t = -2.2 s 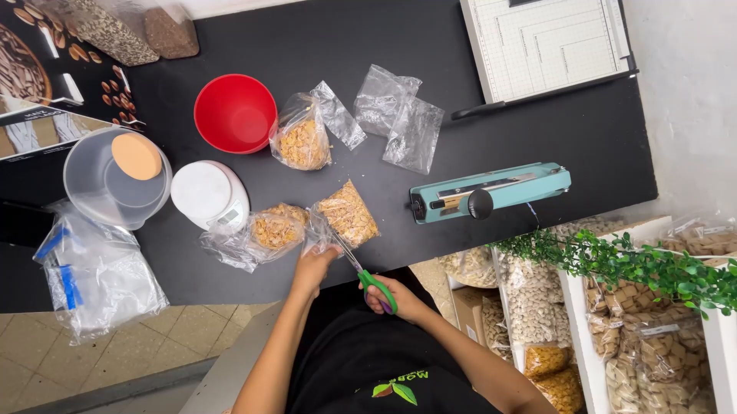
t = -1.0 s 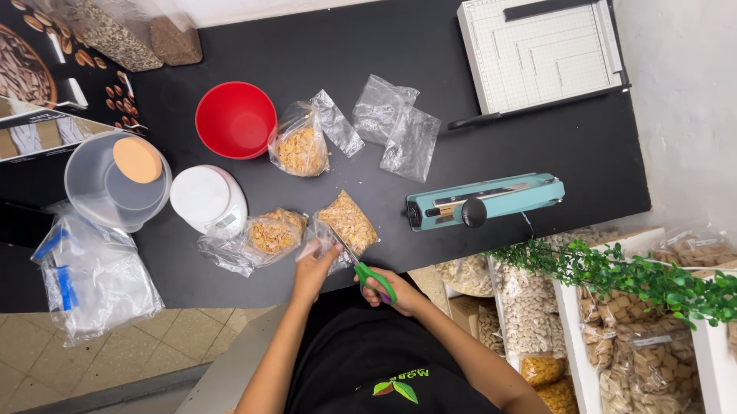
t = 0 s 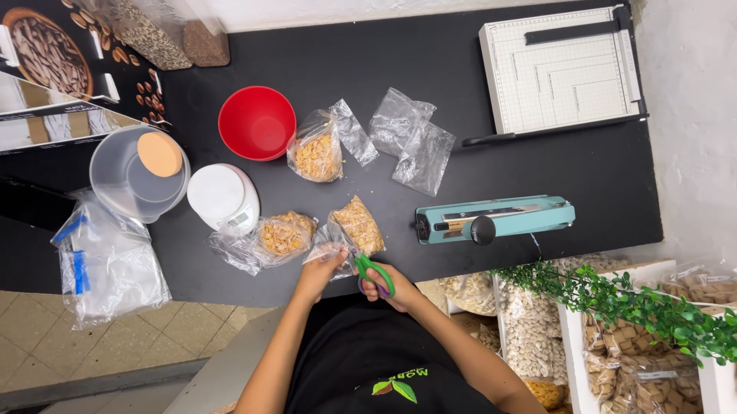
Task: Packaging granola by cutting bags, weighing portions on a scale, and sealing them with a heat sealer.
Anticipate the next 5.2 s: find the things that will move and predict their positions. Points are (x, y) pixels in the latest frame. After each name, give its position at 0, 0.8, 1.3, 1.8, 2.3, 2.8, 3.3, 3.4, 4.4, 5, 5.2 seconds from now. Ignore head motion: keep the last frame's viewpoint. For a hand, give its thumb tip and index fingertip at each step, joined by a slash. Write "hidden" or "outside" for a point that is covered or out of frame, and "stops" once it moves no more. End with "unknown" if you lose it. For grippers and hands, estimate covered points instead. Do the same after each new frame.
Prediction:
green-handled scissors: (362, 261) (362, 238) (405, 244) (406, 239) (380, 255) stops
original clear granola packet: (358, 225) (361, 229) (361, 229) (361, 229) (348, 231) (334, 264) (313, 290) (310, 291) (325, 270) (345, 279) (370, 267)
clear plastic bag top offcut: (330, 247) (333, 241) (330, 240) (379, 158) (383, 149) hidden hidden hidden hidden hidden hidden
clear portion bag for granola: (236, 252) (236, 252) (236, 252) (236, 252) (236, 252) (236, 252) (236, 252) (236, 252) (251, 290) (318, 270) (342, 277)
left hand: (348, 252)/(346, 254) (348, 257)/(347, 254) (349, 249)/(341, 255) (400, 172)/(366, 145) (340, 246)/(332, 239) (330, 256)/(333, 256) (310, 286)/(302, 270) (303, 285)/(300, 269) (241, 294)/(236, 276) (323, 307)/(318, 266) (340, 300)/(338, 258)
right hand: (365, 265)/(364, 275) (365, 240)/(366, 250) (407, 264)/(412, 246) (406, 272)/(413, 249) (356, 244)/(371, 208) (369, 252)/(360, 226) (354, 259)/(328, 257) (351, 263)/(326, 254) (347, 287)/(343, 234) (352, 294)/(359, 238) (367, 281)/(381, 231)

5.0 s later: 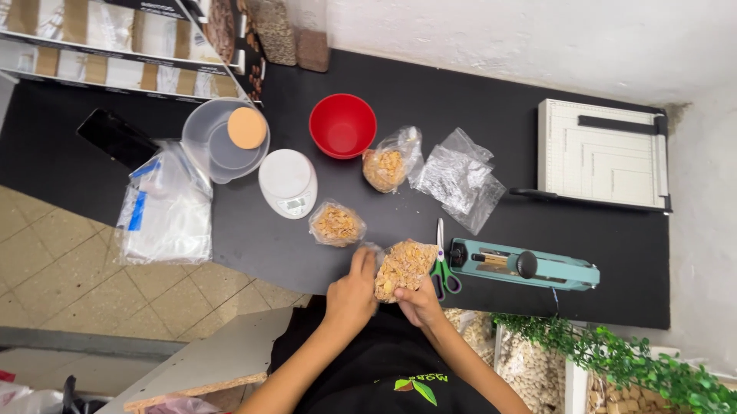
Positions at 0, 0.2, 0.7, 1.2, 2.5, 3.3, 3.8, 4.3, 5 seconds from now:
original clear granola packet: (404, 269) (419, 268) (419, 271) (412, 263) (420, 247) (419, 250) (422, 253) (420, 253) (413, 249)
clear portion bag for granola: (372, 260) (392, 272) (394, 259) (398, 262) (393, 254) (396, 257) stops
left hand: (369, 294)/(372, 256) (387, 292)/(391, 254) (375, 278)/(388, 251) (399, 275)/(402, 249) (395, 272)/(399, 234) (401, 279)/(398, 224) (395, 236)/(395, 231) (395, 239)/(395, 240) (391, 236)/(390, 236)
right hand: (393, 291)/(408, 244) (405, 285)/(424, 245) (406, 285)/(435, 248) (402, 278)/(425, 246) (411, 259)/(432, 239) (412, 266)/(433, 240) (413, 271)/(434, 243) (418, 271)/(434, 242) (409, 266)/(430, 234)

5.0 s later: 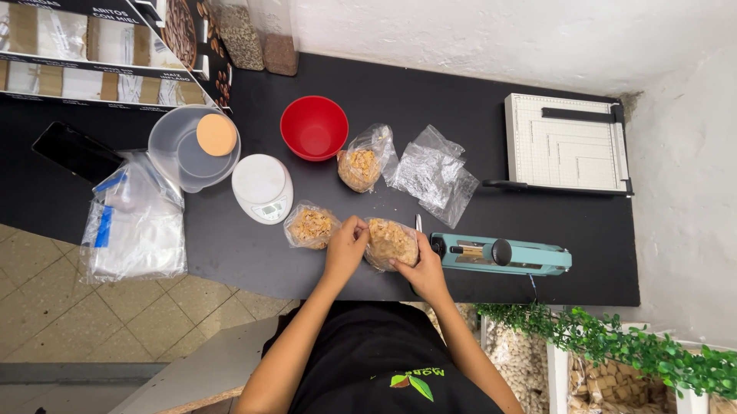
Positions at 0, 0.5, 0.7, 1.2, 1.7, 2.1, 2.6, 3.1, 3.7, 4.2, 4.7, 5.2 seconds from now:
original clear granola packet: (391, 243) (388, 243) (389, 245) (384, 244) (388, 245) (392, 243) (391, 244) (385, 245) (386, 246) (387, 253) (392, 256) (428, 183)
clear portion bag for granola: (377, 255) (373, 251) (371, 250) (367, 246) (372, 240) (373, 240) (373, 240) (369, 239) (367, 242) (367, 241) (360, 240) (365, 245)
left hand: (369, 232)/(367, 232) (364, 234)/(369, 222) (366, 233)/(373, 227) (356, 231)/(361, 228) (358, 232)/(363, 229) (362, 237)/(367, 233) (361, 240)/(367, 237) (355, 238)/(361, 235) (356, 237)/(361, 234) (355, 240)/(360, 235) (352, 239)/(351, 232) (350, 237)/(351, 224)
right hand: (388, 260)/(406, 227) (388, 260)/(399, 229) (384, 265)/(395, 234) (392, 263)/(404, 234) (413, 256)/(406, 244) (417, 248)/(408, 236) (411, 250)/(408, 238) (404, 255)/(405, 244) (410, 254)/(411, 253) (410, 262)/(408, 258) (418, 256)/(417, 257) (440, 204)/(442, 205)

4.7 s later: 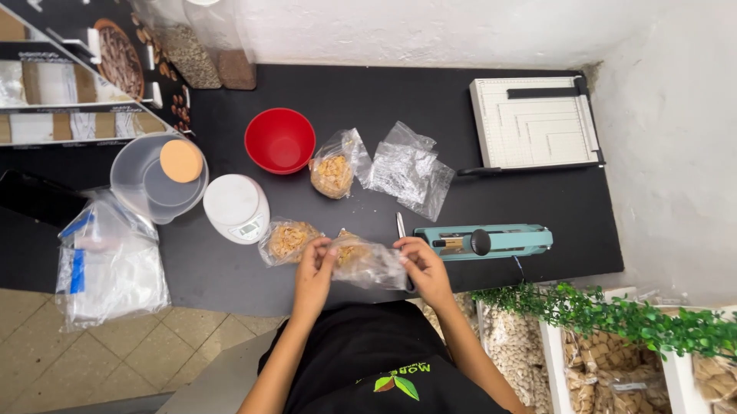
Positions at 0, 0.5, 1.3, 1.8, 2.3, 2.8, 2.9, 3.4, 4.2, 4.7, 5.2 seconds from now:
original clear granola packet: (373, 265) (400, 185) (353, 132) (353, 132) (343, 132) hidden hidden hidden hidden hidden hidden
bunch of empty clear plastic bags: (408, 169) (408, 169) (401, 158) (393, 155) (362, 149) (367, 155) (381, 140) (380, 114) (90, 305) (71, 300) hidden
left hand: (333, 251)/(331, 244) (330, 249)/(331, 236) (329, 276)/(316, 250) (325, 279)/(312, 254) (323, 286)/(311, 260) (317, 297)/(315, 275) (312, 299)/(310, 277) (255, 303)/(261, 291) (75, 312)/(76, 314) (49, 316)/(49, 311) (63, 253)/(67, 251)
right hand: (401, 258)/(400, 259) (418, 203)/(419, 204) (369, 150)/(405, 130) (398, 150)/(395, 138) (358, 153)/(356, 121) (371, 149)/(369, 147) (388, 140)/(386, 136) (369, 115)/(373, 100) (47, 329)/(30, 321) (42, 278)/(18, 272) (69, 243)/(54, 224)

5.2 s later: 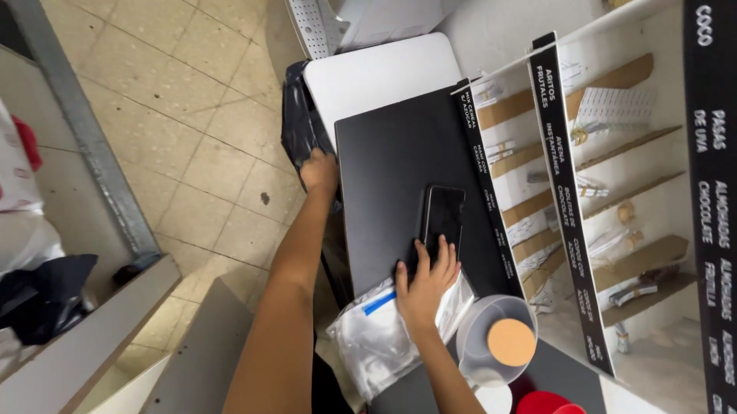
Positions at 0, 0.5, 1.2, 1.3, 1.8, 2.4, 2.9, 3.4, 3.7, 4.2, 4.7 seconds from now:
left hand: (326, 161)/(328, 162) (342, 147)/(334, 148) (331, 151)/(328, 142) (332, 153)/(328, 141) (344, 182)/(347, 168) (305, 332)/(314, 326) outside/(329, 403) outside outside outside outside
right hand: (399, 262)/(416, 243) (404, 261)/(417, 243) (403, 263)/(415, 245) (403, 262)/(416, 244) (404, 263)/(416, 245) (450, 334)/(442, 311) outside outside outside outside outside

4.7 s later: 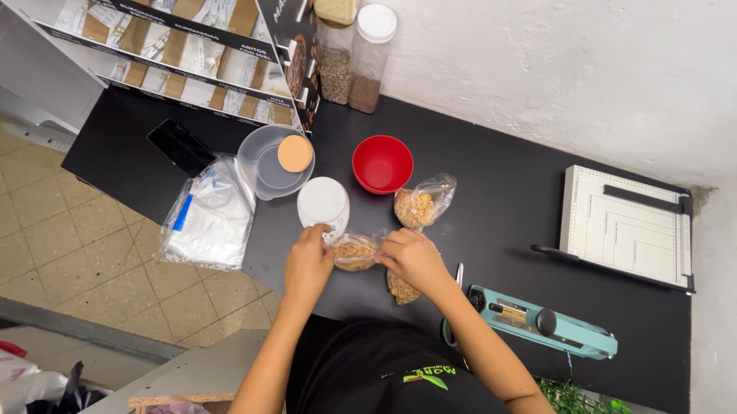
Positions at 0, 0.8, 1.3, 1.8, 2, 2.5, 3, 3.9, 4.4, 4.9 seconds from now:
clear portion bag for granola: (403, 285) (403, 285) (403, 285) (388, 260) (390, 258) (392, 254) (395, 260) (378, 262) stops
small open bag of granola: (354, 252) (368, 260) (366, 252) (393, 230) (402, 227) stops
left hand: (327, 250)/(329, 235) (371, 297)/(362, 246) (358, 248)/(359, 247) (370, 237)/(371, 230) (380, 244)/(379, 231) (384, 259)/(374, 257) (387, 279)/(392, 261) (347, 268)/(336, 281) (358, 250)/(362, 214) (375, 225)/(383, 207)
right hand: (377, 260)/(384, 259) (410, 240)/(406, 226) (400, 257)/(404, 251) (393, 258)/(394, 255) (390, 251)/(390, 249) (398, 263)/(402, 250) (408, 270)/(410, 268) (411, 243)/(419, 242) (406, 217)/(407, 219) (430, 227)/(431, 202)

